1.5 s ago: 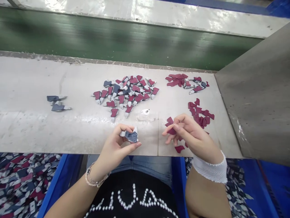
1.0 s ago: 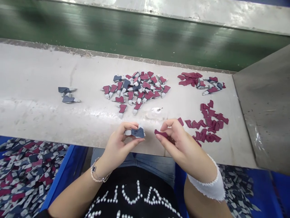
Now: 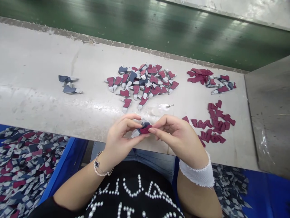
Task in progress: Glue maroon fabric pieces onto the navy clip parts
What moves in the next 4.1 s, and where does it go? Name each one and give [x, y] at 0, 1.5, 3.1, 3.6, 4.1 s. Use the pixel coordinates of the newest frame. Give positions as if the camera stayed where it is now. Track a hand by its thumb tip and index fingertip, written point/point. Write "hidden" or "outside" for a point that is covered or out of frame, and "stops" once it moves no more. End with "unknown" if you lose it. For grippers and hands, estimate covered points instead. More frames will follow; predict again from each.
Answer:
navy and grey clip part: [143, 127] [147, 130] hidden hidden [117, 92]
maroon fabric piece: [145, 130] [146, 134] hidden hidden [117, 90]
navy and grey clip part: [70, 90] [70, 90] [70, 90] [72, 91] [75, 93]
left hand: [146, 135]/[141, 128] [145, 140]/[144, 131] [120, 78]/[117, 71] [85, 92]/[81, 84] [83, 96]/[83, 91]
right hand: [149, 128]/[153, 133] [152, 135]/[146, 127] unknown

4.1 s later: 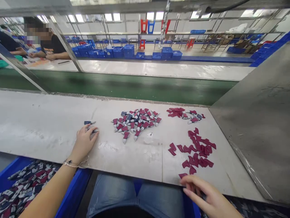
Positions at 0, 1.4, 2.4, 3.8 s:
navy and grey clip part: [93, 130] [136, 151] [135, 153] [135, 156]
clear plastic glue bottle: hidden [159, 152] [152, 157] [154, 159]
left hand: [98, 132]/[98, 128] [142, 159]/[137, 148] [143, 165]/[137, 150] [143, 167]/[137, 152]
right hand: [187, 189]/[184, 185] [149, 162]/[147, 145] [139, 161]/[143, 149] [140, 163]/[143, 153]

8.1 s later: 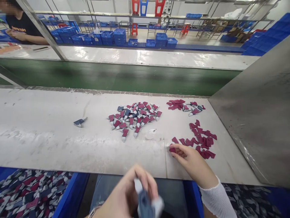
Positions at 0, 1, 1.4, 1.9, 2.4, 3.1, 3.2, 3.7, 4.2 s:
navy and grey clip part: hidden [141, 160] [142, 160] [140, 162] [141, 163] [140, 166] [141, 167] [143, 169] [144, 168]
maroon fabric piece: [173, 150] [145, 160] [144, 161] [142, 163] [142, 169] [142, 172] [142, 173] [144, 176] [145, 174]
right hand: [171, 150]/[168, 149] [147, 156]/[150, 157] [146, 155]/[149, 159] [146, 159]/[144, 153] [145, 164]/[143, 162] [147, 166]/[143, 166] [147, 167]/[143, 168] [150, 169]/[146, 172] [150, 167]/[145, 170]

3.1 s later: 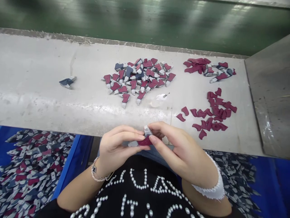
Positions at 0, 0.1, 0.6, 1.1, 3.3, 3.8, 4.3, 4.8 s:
navy and grey clip part: [144, 137] [145, 139] [147, 142] [149, 140] hidden hidden hidden [118, 83]
navy and grey clip part: [67, 82] [67, 82] [67, 82] [67, 82] [63, 86] [129, 110] [142, 118] [141, 120]
clear plastic glue bottle: hidden hidden hidden hidden hidden hidden [195, 135] [175, 122]
left hand: [146, 147]/[145, 138] [147, 149]/[145, 139] [150, 153]/[148, 143] [150, 151]/[151, 142] [72, 81]/[70, 86] [138, 116]/[131, 98] [151, 126]/[140, 108] [148, 126]/[140, 109]
right hand: [152, 136]/[146, 137] [152, 138]/[147, 138] [155, 140]/[151, 143] [155, 138]/[150, 141] unknown

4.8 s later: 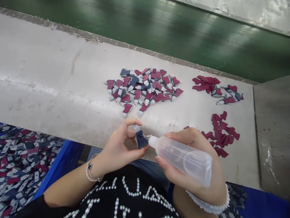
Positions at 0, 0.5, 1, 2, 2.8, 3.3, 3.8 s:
navy and grey clip part: [141, 139] [143, 142] [143, 142] [141, 140] [138, 140] [138, 141] [132, 144]
clear plastic glue bottle: [182, 158] [180, 163] [182, 164] [180, 177] [186, 176] [185, 180] hidden
left hand: [148, 147]/[142, 126] [150, 150]/[144, 128] [151, 150]/[143, 128] [144, 149]/[141, 126] [145, 146]/[138, 125] [145, 147]/[138, 127] [144, 154]/[132, 139]
right hand: [158, 156]/[169, 144] [154, 159]/[166, 148] [154, 158]/[165, 152] [151, 171]/[164, 163] [155, 167]/[166, 164] [154, 168]/[168, 166] unknown

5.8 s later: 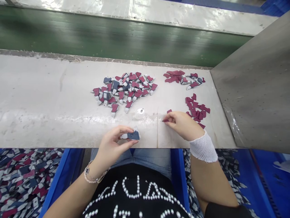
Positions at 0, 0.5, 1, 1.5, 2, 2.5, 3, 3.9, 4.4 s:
navy and grey clip part: [133, 135] [130, 133] [129, 133] [131, 133] [129, 139] [129, 145] [132, 144] [133, 148] [130, 141]
maroon fabric piece: [166, 120] [137, 131] [131, 138] [132, 135] [131, 139] [130, 147] [131, 149] [134, 153] [130, 145]
left hand: [136, 140]/[133, 133] [134, 138]/[128, 134] [132, 138]/[127, 133] [133, 140]/[130, 133] [132, 146]/[128, 138] [133, 153]/[128, 146] [134, 153]/[130, 146] [135, 157]/[134, 151] [131, 147]/[128, 142]
right hand: [168, 121]/[164, 122] [144, 141]/[135, 139] [136, 135]/[130, 132] [134, 132]/[137, 134] [134, 133]/[132, 133] [134, 145]/[130, 141] [133, 142]/[129, 145] [139, 145]/[134, 151] [139, 145]/[127, 138]

